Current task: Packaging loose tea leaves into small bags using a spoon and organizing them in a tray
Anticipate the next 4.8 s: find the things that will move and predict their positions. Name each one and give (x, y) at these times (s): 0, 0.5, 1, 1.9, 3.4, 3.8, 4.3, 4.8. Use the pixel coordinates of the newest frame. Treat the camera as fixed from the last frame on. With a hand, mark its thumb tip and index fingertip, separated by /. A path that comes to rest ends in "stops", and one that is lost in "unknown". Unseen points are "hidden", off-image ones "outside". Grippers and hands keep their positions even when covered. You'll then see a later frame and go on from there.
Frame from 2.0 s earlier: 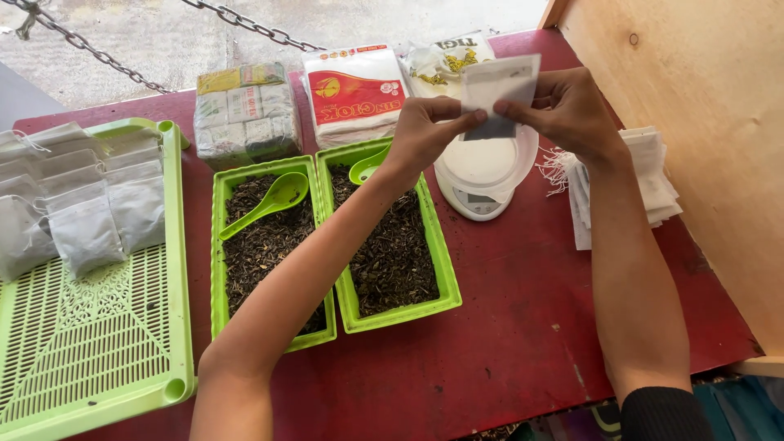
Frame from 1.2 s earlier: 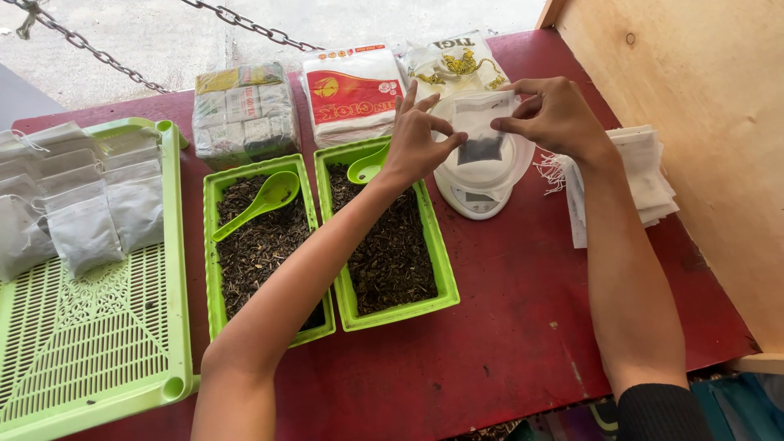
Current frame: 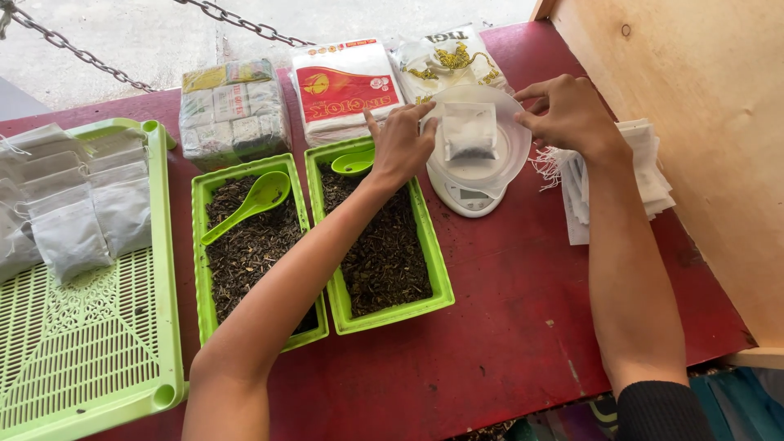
left hand: (439, 119)/(435, 101) (400, 127)/(426, 98) (371, 108)/(380, 85) (432, 126)/(437, 115) (456, 132)/(448, 100) (457, 132)/(449, 104) (457, 132)/(449, 104) (451, 128)/(437, 92)
right hand: (518, 118)/(514, 101) (520, 118)/(514, 102) (520, 119)/(512, 101) (525, 128)/(512, 111) (491, 198)/(552, 99) (481, 202)/(551, 106) (496, 199)/(561, 110) (519, 183)/(546, 109)

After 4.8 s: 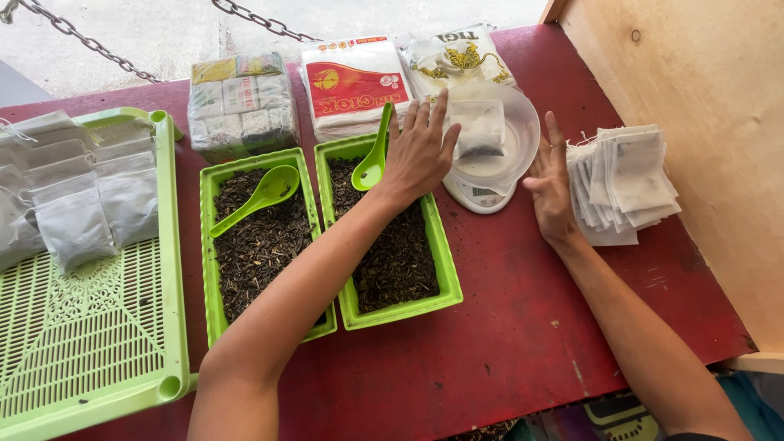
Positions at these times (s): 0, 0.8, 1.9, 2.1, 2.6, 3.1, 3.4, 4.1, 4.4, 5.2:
left hand: (460, 127)/(447, 90) (438, 127)/(441, 98) (438, 119)/(440, 98) (439, 119)/(443, 98) (443, 114)/(442, 90) (446, 107)/(444, 95) (445, 110)/(446, 96) (465, 134)/(463, 135) (474, 141)/(483, 134) (464, 133)/(474, 112)
right hand: (527, 183)/(556, 110) (537, 167)/(556, 116) (530, 163)/(530, 123) (531, 162)/(531, 122) (532, 161)/(534, 121) (534, 160)/(531, 123) (532, 161)/(529, 125) (522, 172)/(509, 160) (526, 164)/(516, 151) (526, 113)/(520, 95)

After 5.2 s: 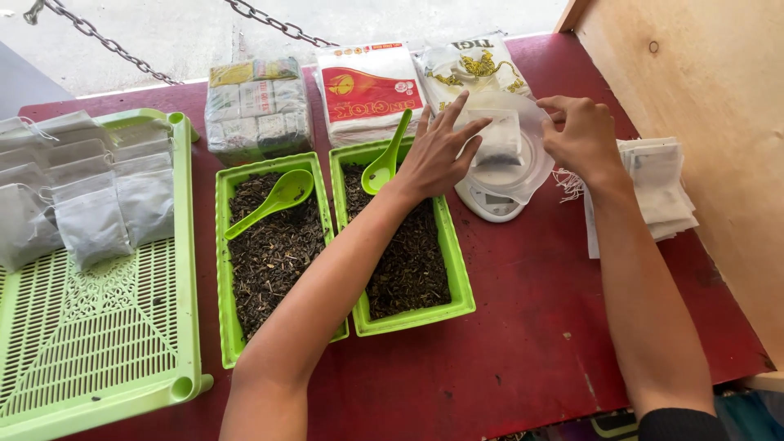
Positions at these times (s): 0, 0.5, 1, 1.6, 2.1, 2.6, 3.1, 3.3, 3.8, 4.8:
white drawstring tea bag with tea leaves: (495, 138) (495, 138) (495, 138) (495, 138) (495, 138) (493, 138) (496, 128) (497, 126) (508, 135) (512, 138)
left hand: (482, 141)/(492, 121) (463, 149)/(486, 122) (461, 145)/(484, 124) (459, 132)/(475, 112) (453, 139)/(473, 114) (492, 147)/(486, 150) (485, 136)/(464, 95) (483, 143)/(472, 135) (483, 147)/(484, 140) (490, 152)/(481, 139)
right hand: (543, 122)/(537, 104) (544, 121)/(532, 102) (544, 119)/(529, 100) (546, 132)/(533, 105) (547, 123)/(534, 99) (501, 137)/(517, 138) (516, 124)/(520, 117) (519, 125)/(524, 115) (529, 138)/(531, 124) (531, 135)/(539, 128)

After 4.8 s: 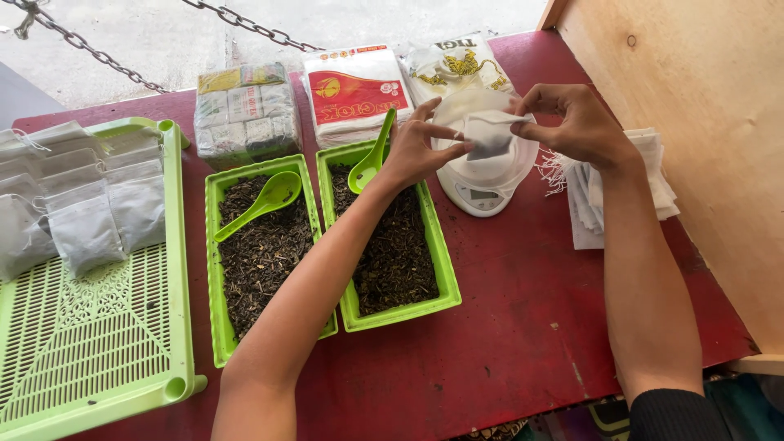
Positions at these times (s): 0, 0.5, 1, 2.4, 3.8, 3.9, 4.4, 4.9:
right hand: (509, 130)/(516, 123) (519, 140)/(517, 120) (498, 142)/(495, 110) (524, 132)/(524, 125) (506, 149)/(530, 145) (506, 147)/(532, 144) stops

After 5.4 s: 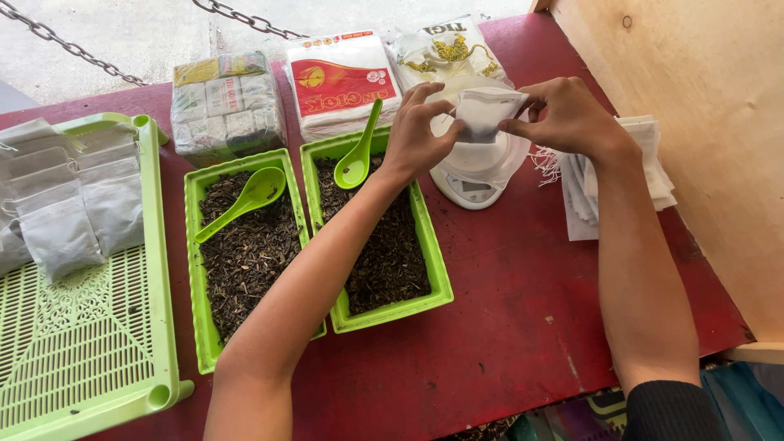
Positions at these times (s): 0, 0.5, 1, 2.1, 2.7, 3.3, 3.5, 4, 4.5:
left hand: (461, 124)/(458, 115) (461, 123)/(457, 117) (461, 125)/(457, 120) (474, 128)/(470, 124) (465, 129)/(461, 129) (461, 132)/(460, 128) (461, 131)/(460, 127) (461, 126)/(455, 120) (465, 128)/(460, 124)
right hand: (498, 128)/(503, 122) (501, 130)/(515, 121) (500, 125)/(508, 121) (494, 134)/(495, 124) (490, 130)/(487, 120) (481, 136)/(496, 127) (480, 134)/(497, 128) (485, 114)/(501, 122) (495, 127)/(499, 104)

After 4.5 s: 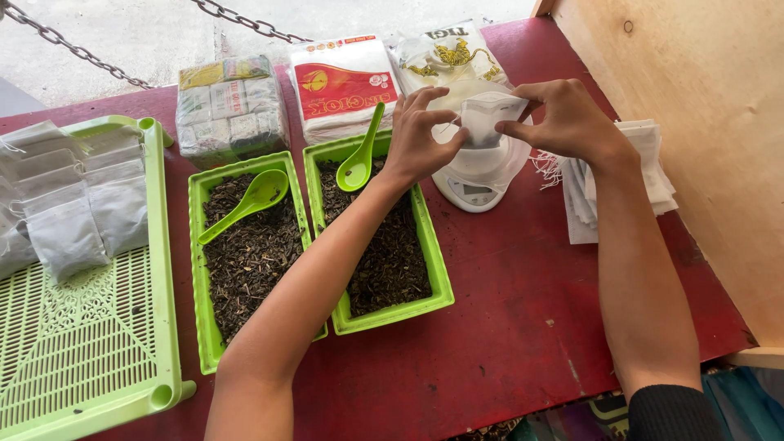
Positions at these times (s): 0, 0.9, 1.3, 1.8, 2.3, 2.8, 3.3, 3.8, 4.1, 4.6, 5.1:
white drawstring tea bag with tea leaves: (489, 121) (489, 121) (487, 120) (488, 120) (486, 123) (484, 123) (475, 124) (477, 132) (478, 126) (477, 120) (469, 120)
right hand: (496, 131)/(500, 107) (500, 133)/(503, 108) (491, 142)/(508, 134) (491, 142)/(505, 133) (492, 136)/(506, 131) (488, 132)/(496, 124) (495, 114)/(492, 111) (475, 141)/(496, 129) (498, 108)/(484, 83) (498, 109)/(499, 54) (478, 141)/(472, 126)

